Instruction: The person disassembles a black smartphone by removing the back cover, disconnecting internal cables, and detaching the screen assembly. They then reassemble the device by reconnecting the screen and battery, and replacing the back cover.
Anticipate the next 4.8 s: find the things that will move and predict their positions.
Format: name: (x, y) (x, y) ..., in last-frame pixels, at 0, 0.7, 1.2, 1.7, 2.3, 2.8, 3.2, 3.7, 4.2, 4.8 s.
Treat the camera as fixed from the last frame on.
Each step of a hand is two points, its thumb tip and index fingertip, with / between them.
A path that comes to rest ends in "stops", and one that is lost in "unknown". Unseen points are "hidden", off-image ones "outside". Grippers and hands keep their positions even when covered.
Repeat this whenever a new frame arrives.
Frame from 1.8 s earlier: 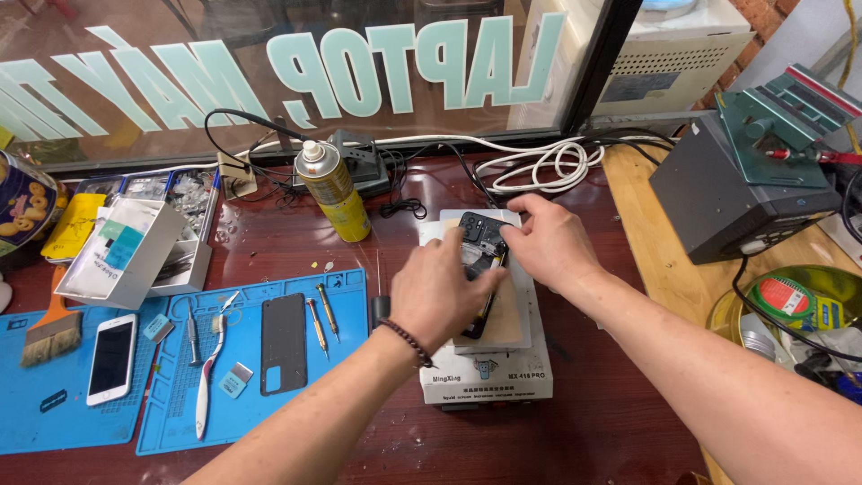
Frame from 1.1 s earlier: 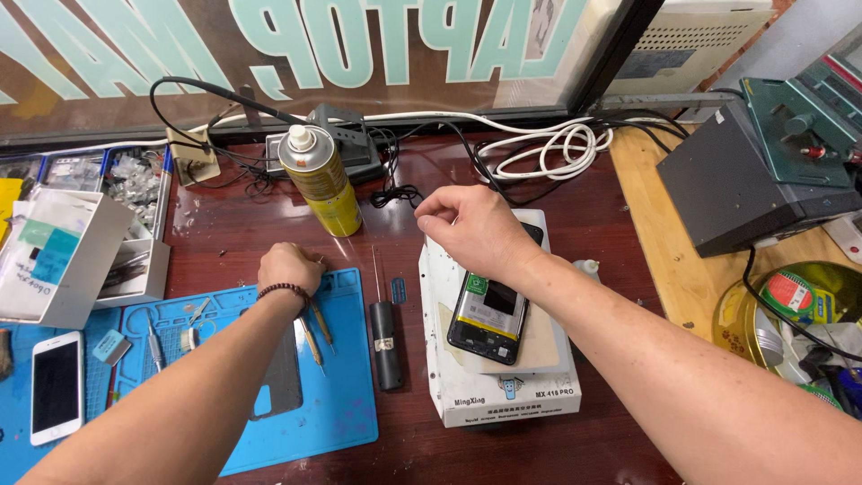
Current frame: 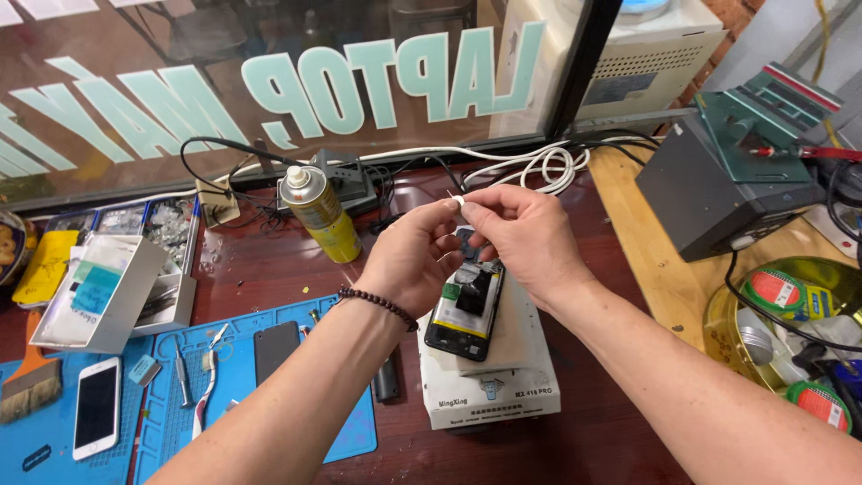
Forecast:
black smartphone: (467, 296) (483, 284) (450, 280) (442, 289) (437, 286) (437, 286) (436, 284) (432, 289) (430, 237) (454, 243)
SIM ejector pin: (457, 199) (490, 209) (516, 217) (492, 234) hidden hidden hidden hidden hidden hidden
left hand: (449, 202)/(445, 213) (512, 301)/(467, 260) (454, 254)/(463, 274) (446, 267)/(455, 283) (444, 262)/(452, 280) (444, 261)/(451, 280) (444, 261)/(451, 279) (439, 261)/(450, 278) (435, 259)/(412, 234) (461, 280)/(440, 230)
right hand: (467, 207)/(459, 205) (536, 265)/(530, 268) (537, 209)/(528, 205) (493, 226)/(488, 209) (489, 231)/(485, 228) (488, 230)/(485, 225) (485, 229)/(482, 223) (468, 234)/(468, 230) (485, 253)/(486, 246) (490, 240)/(486, 242)

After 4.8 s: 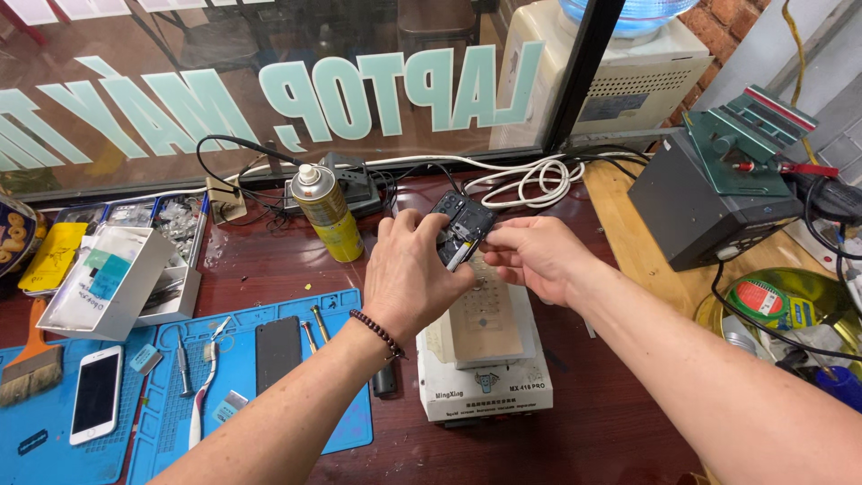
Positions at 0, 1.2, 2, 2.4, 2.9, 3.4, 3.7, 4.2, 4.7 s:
black smartphone: (455, 236) (463, 256) (458, 256) (454, 257) (450, 257) (426, 240) (433, 238) (442, 231) (447, 231)
black SIM tray: hidden hidden hidden hidden (484, 250) (539, 257) (568, 260) (609, 265) (607, 271)
left hand: (461, 269)/(443, 222) (469, 287)/(445, 232) (467, 288)/(438, 237) (463, 287)/(436, 237) (458, 288)/(433, 243) (435, 257)/(402, 230) (439, 248)/(410, 229) (449, 221)/(437, 219) (455, 217)/(440, 218)
right hand: (490, 236)/(486, 238) (503, 248)/(503, 263) (490, 245)/(489, 254) (492, 250)/(488, 258) (492, 250)/(488, 257) (526, 239)/(525, 243) (560, 238)/(559, 236) (597, 267)/(605, 257) (594, 272)/(601, 266)

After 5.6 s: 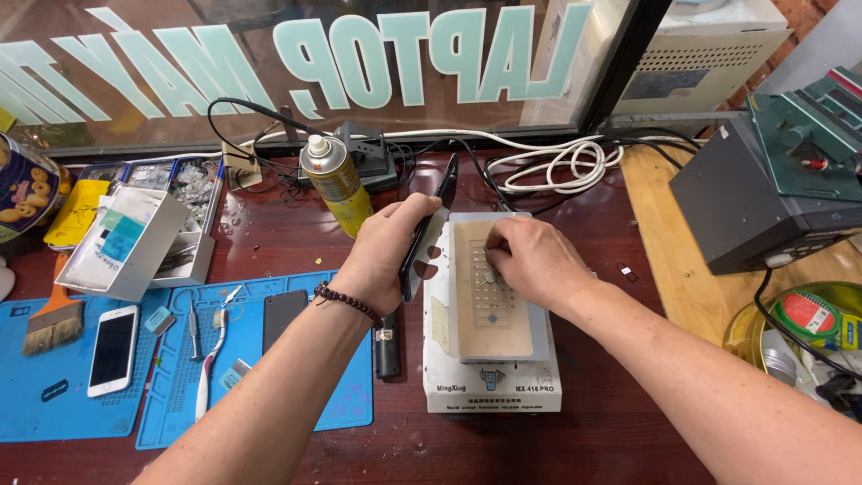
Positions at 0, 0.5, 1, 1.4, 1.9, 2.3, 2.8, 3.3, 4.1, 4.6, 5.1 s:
black smartphone: (430, 226) (439, 228) (426, 210) (418, 224) (461, 226) (478, 233) (464, 232) (464, 230) (475, 256) (484, 254) (484, 256)
small white SIM card: (585, 263) (627, 269) stops
flat metal pry tool: (605, 307) (605, 307) (605, 307) (605, 307) (605, 307) (593, 294) (682, 212) (618, 207) (531, 200) (684, 130) (614, 205)
left hand: (434, 199)/(438, 215) (436, 196)/(451, 213) (428, 186)/(433, 197) (424, 238)/(428, 217) (442, 252)/(469, 221) (455, 253)/(477, 227) (439, 248)/(440, 239) (437, 245)/(426, 231) (437, 255)/(437, 251) (452, 222)/(441, 228) (457, 222)/(443, 231)
right hand: (492, 253)/(494, 247) (630, 265)/(628, 261) (554, 208)/(549, 197) (490, 283)/(489, 274) (630, 200)/(632, 202) (597, 314)/(602, 295) (652, 241)/(662, 234) (482, 307)/(481, 297) (521, 228)/(524, 224) (665, 148)/(628, 137) (585, 200)/(564, 214)

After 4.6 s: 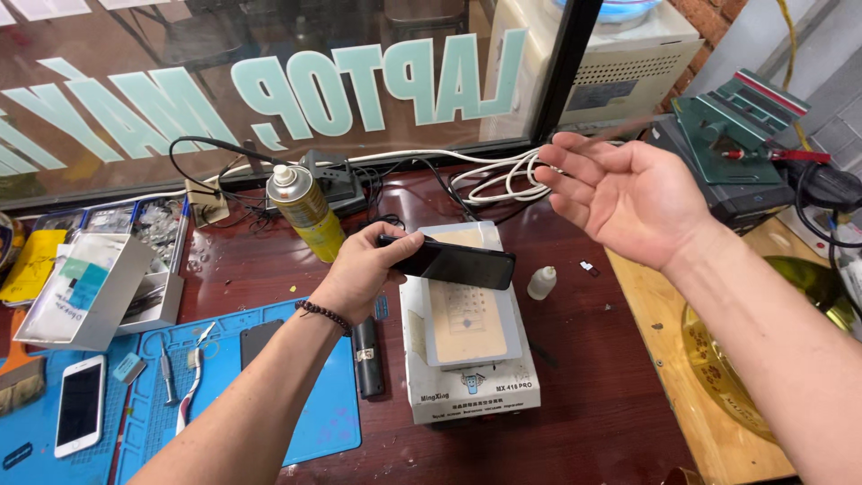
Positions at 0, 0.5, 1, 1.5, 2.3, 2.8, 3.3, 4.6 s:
black smartphone: (451, 263) (451, 265) (452, 263) (447, 264) (446, 259) (458, 201) (447, 243) (354, 325)
flat metal pry tool: (609, 135) (558, 205) (546, 211) (484, 249) (468, 232) (498, 223) (471, 249) (442, 273)
left hand: (418, 236)/(408, 243) (422, 236)/(410, 245) (423, 233)/(411, 240) (423, 234)/(410, 242) (419, 228)/(411, 241) (428, 224)/(461, 251) (413, 201)/(464, 216) (325, 281)/(349, 317)
right hand: (597, 152)/(565, 145) (534, 203)/(518, 218) (522, 220)/(516, 218) (485, 256)/(471, 240) (483, 237)/(473, 209) (474, 231)/(479, 226) (466, 255)/(460, 209) (451, 281)/(456, 272)

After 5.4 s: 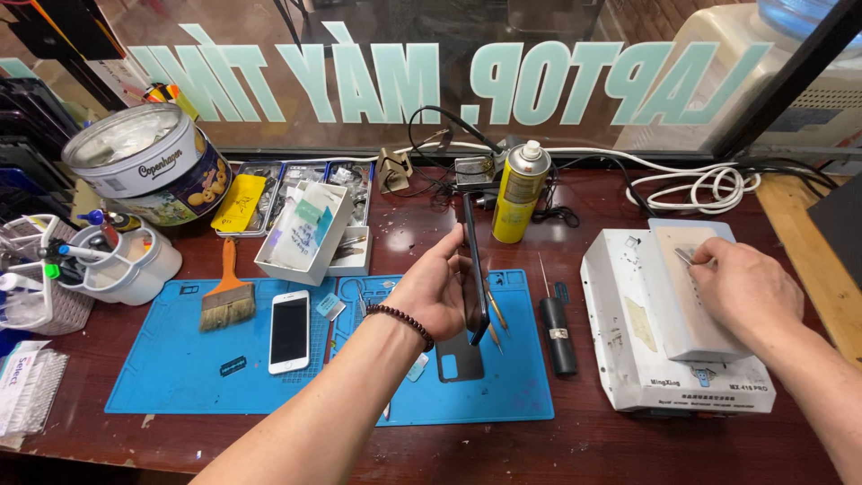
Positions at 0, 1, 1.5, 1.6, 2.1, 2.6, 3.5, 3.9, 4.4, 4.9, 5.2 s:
black smartphone: (473, 269) (490, 284) (512, 286) (518, 283) (523, 279) (496, 296) (195, 274) (176, 281) (189, 275) (210, 248) (198, 252)
white box of plastic packets: (304, 230) (304, 230) (304, 230) (304, 230) (304, 230) (304, 230) (294, 228) (305, 181) (304, 211) (245, 180) (228, 187)
left hand: (459, 225)/(470, 257) (475, 237)/(485, 271) (501, 240)/(518, 276) (505, 243)/(524, 278) (511, 238)/(526, 273) (494, 247)/(514, 282) (179, 237)/(210, 260) (157, 247)/(189, 265) (172, 239)/(202, 261) (191, 214)/(229, 235) (176, 219)/(214, 238)
right hand: (692, 274)/(696, 265) (691, 274)/(696, 267) (689, 273)/(699, 265) (690, 274)/(700, 266) (696, 272)/(703, 266) (693, 246)/(700, 245) (283, 250)/(305, 242) (327, 211)/(334, 216) (335, 233)/(339, 229) (278, 207)/(284, 203) (271, 205)/(278, 201)

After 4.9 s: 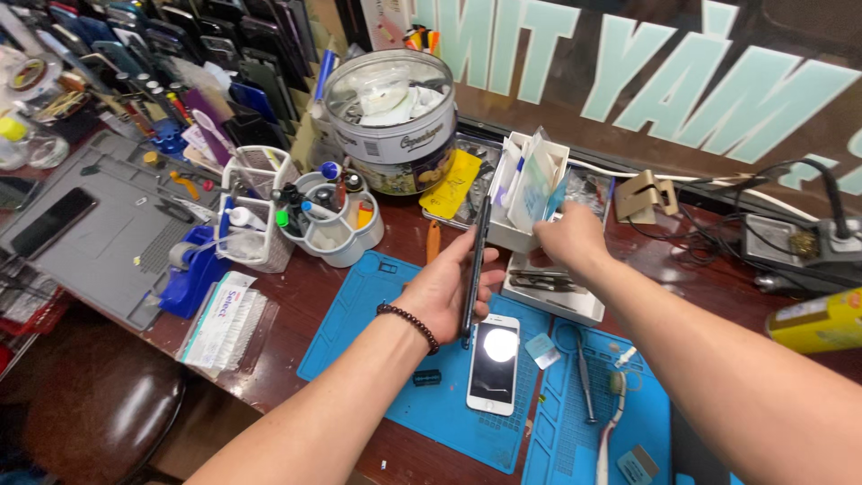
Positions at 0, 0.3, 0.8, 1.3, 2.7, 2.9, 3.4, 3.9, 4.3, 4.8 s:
black smartphone: (475, 269) (451, 263) (446, 286) (453, 293) (473, 294) (474, 298) (489, 303) (487, 283) (447, 276) (361, 250)
white box of plastic packets: (528, 191) (488, 185) stops
white box of metal tools: (554, 287) (554, 287) (551, 283) (542, 279) (584, 234) (580, 229) (574, 218) (565, 219) stops
left hand: (472, 225)/(494, 256) (443, 220)/(466, 247) (437, 247)/(460, 271) (447, 250)/(468, 275) (466, 249)/(487, 276) (467, 251)/(487, 278) (486, 255)/(505, 284) (474, 246)/(488, 254) (400, 243)/(401, 237) (192, 270)/(165, 245)
right hand: (542, 229)/(542, 222) (515, 212)/(515, 205) (587, 271)/(582, 259) (553, 289)/(559, 278) (615, 258)/(613, 251) (604, 255)/(605, 250) (587, 247)/(586, 240) (530, 230)/(506, 251) (437, 269)/(430, 256) (349, 241)/(344, 231)

